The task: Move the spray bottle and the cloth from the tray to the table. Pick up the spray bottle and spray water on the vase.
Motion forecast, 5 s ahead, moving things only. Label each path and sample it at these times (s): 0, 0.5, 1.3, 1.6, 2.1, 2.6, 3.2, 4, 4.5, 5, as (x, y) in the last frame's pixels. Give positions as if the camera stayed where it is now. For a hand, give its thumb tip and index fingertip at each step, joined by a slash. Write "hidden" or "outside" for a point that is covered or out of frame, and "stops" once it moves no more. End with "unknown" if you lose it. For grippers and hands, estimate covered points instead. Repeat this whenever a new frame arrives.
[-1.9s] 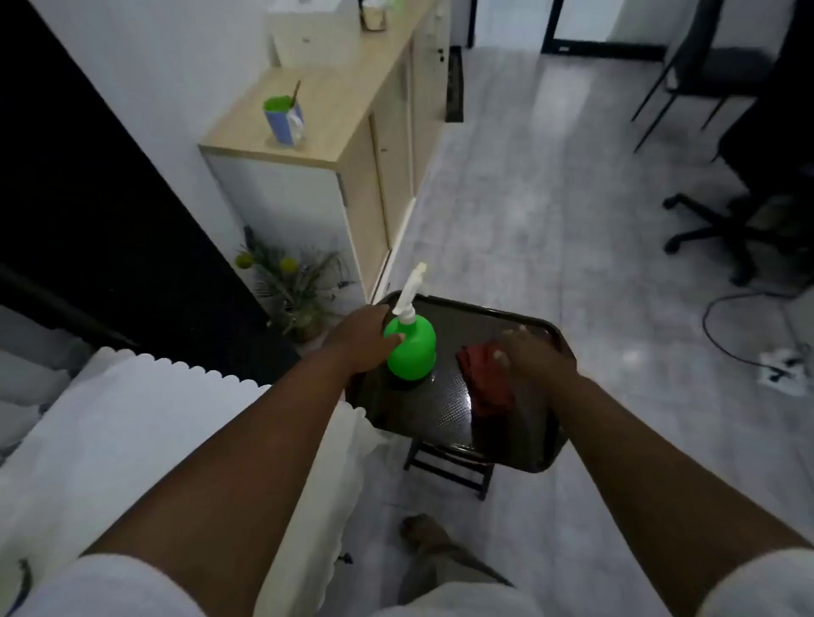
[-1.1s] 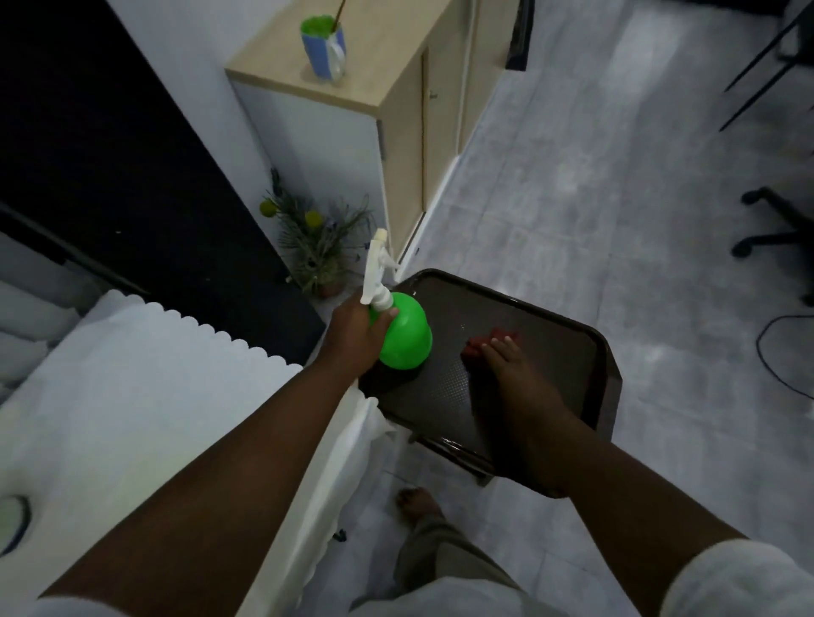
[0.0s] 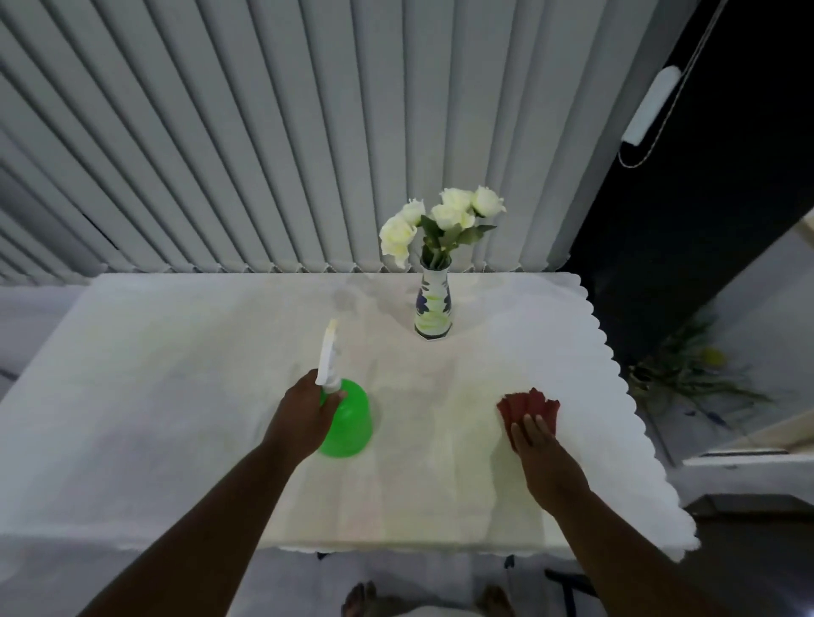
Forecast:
green spray bottle: (342, 411) (335, 417) (457, 386) (515, 387) (495, 394) (481, 454) (411, 446) (494, 433) (503, 450) (496, 426)
dark red cloth: (527, 415) (543, 421) stops
blue and white vase with white roses: (434, 300) (434, 300) (434, 300) (431, 303) (423, 290) (393, 287) (385, 291) (378, 282) (382, 280) (410, 294)
left hand: (340, 392)/(330, 385) (335, 412)/(325, 392) (410, 313)/(394, 299) (449, 285)/(442, 266) (442, 241)/(427, 231) (405, 231)/(395, 218) (395, 215)/(384, 208) (366, 247)/(376, 211) (365, 248)/(389, 206) (419, 262)/(410, 232)
right hand: (539, 432)/(526, 425) (368, 401)/(391, 362) (464, 345)/(462, 329) (527, 348)/(521, 329) (471, 323)/(469, 329) (445, 374)/(439, 367) (441, 349)/(434, 325) (458, 336)/(448, 337) (465, 358)/(454, 359) (493, 360)/(485, 346)

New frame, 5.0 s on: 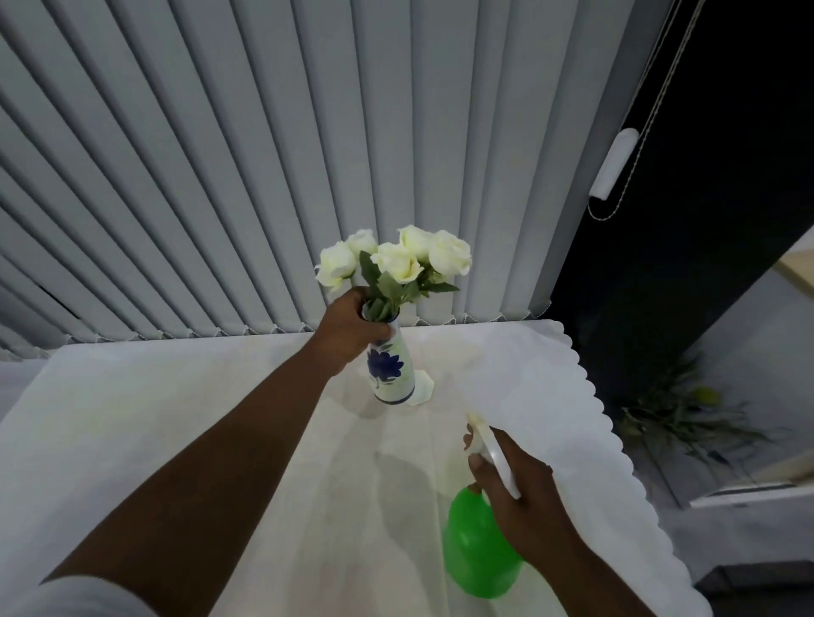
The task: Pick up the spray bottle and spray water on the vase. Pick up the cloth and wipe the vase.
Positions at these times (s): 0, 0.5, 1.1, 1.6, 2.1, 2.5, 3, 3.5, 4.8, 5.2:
green spray bottle: (481, 532) (482, 409) (469, 407) (384, 438) (116, 514) (33, 546) (64, 533) (194, 470) stops
dark red cloth: (526, 491) (526, 491) (526, 491) (526, 491) (526, 491) (526, 491) (526, 491) (526, 491) (411, 352) (391, 434)
blue and white vase with white roses: (388, 363) (411, 368) (413, 367) (410, 365) (410, 365) (410, 365) (410, 365) (410, 365) (397, 378) (384, 373)
left hand: (394, 334)/(384, 301) (422, 345)/(406, 317) (426, 344)/(408, 317) (384, 414)/(371, 373) (301, 507)/(266, 450) (245, 519)/(227, 471) (236, 525)/(187, 501) (385, 489)/(358, 462) (412, 308)/(405, 299) (385, 311)/(375, 299)
right hand: (474, 452)/(466, 428) (489, 432)/(486, 417) (486, 434)/(480, 418) (427, 423)/(425, 406) (240, 448)/(271, 398) (180, 466)/(220, 418) (216, 477)/(254, 405) (448, 465)/(469, 437) (408, 369)/(422, 322) (395, 457)/(403, 404)

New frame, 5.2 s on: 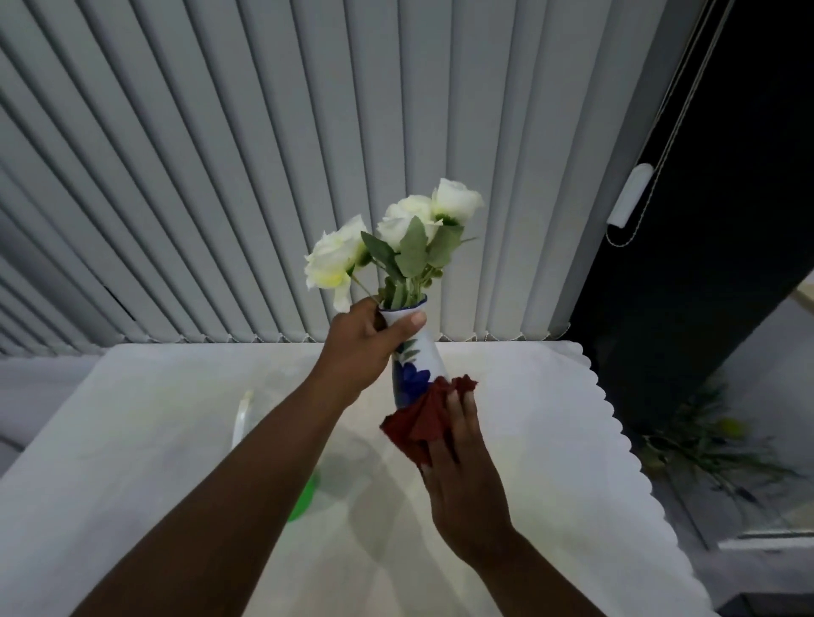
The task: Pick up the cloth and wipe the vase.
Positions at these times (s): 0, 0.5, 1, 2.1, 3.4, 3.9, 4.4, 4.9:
dark red cloth: (424, 419) (458, 427) (470, 419) (436, 395) (470, 424) (444, 397) (476, 431) (476, 385)
blue and white vase with white roses: (413, 373) (412, 398) (430, 401) (423, 398) (425, 409) (427, 396) (438, 424) (440, 433)
left hand: (420, 314)/(410, 304) (416, 326)/(414, 310) (462, 300)/(445, 306) (472, 326)/(449, 320) (440, 321)/(440, 307) (458, 330)/(443, 326) (451, 334)/(447, 327) (473, 348)/(452, 339)
right hand: (422, 448)/(431, 399) (445, 449)/(452, 396) (410, 470)/(471, 396) (389, 442)/(443, 365) (408, 483)/(450, 391) (407, 423)/(447, 365) (419, 485)/(445, 424) (454, 385)/(449, 341)

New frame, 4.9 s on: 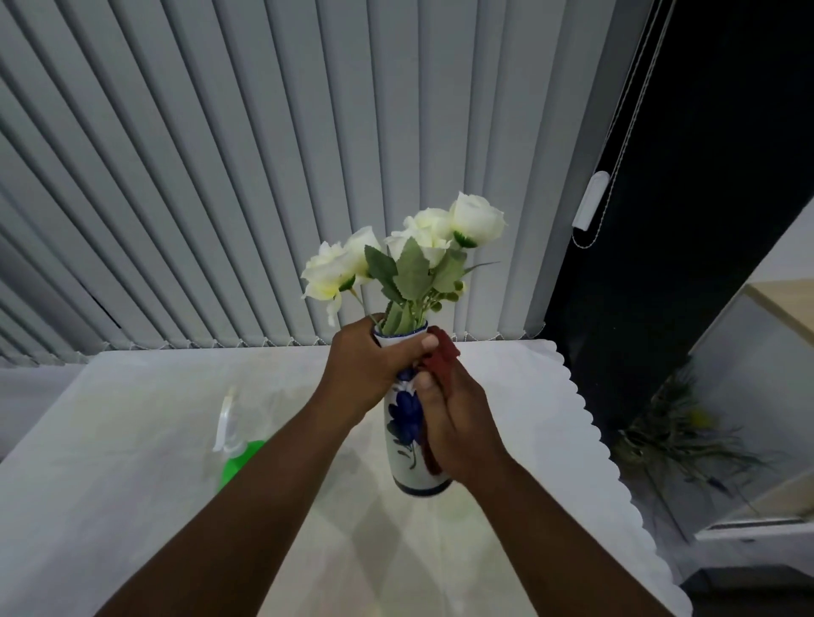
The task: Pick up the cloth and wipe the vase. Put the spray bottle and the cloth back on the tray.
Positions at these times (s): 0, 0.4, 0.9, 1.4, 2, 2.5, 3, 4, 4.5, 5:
green spray bottle: (240, 461) (240, 461) (240, 461) (240, 461) (240, 461) (240, 461) (240, 461) (328, 465) (724, 513) outside
dark red cloth: (440, 369) (445, 427) (483, 489) (491, 507) (491, 507) (491, 507) (491, 507) (510, 471) (779, 586) outside
blue and white vase with white roses: (408, 413) (399, 375) (402, 362) (407, 362) (411, 372) (411, 374) (410, 375) (410, 375) (410, 375) hidden
left hand: (435, 334)/(419, 328) (406, 303)/(399, 305) (413, 322)/(402, 316) (421, 344)/(412, 330) (423, 357)/(415, 342) (420, 361)/(408, 341) (380, 429)/(364, 420) (321, 460)/(307, 452) (639, 495)/(616, 470) outside
right hand: (418, 367)/(417, 331) (426, 422)/(431, 386) (472, 487)/(496, 494) (436, 393)/(447, 368) (416, 378)/(415, 357) (416, 379)/(424, 350) (447, 415)/(462, 390) (528, 519)/(523, 488) (792, 608)/(780, 589) outside

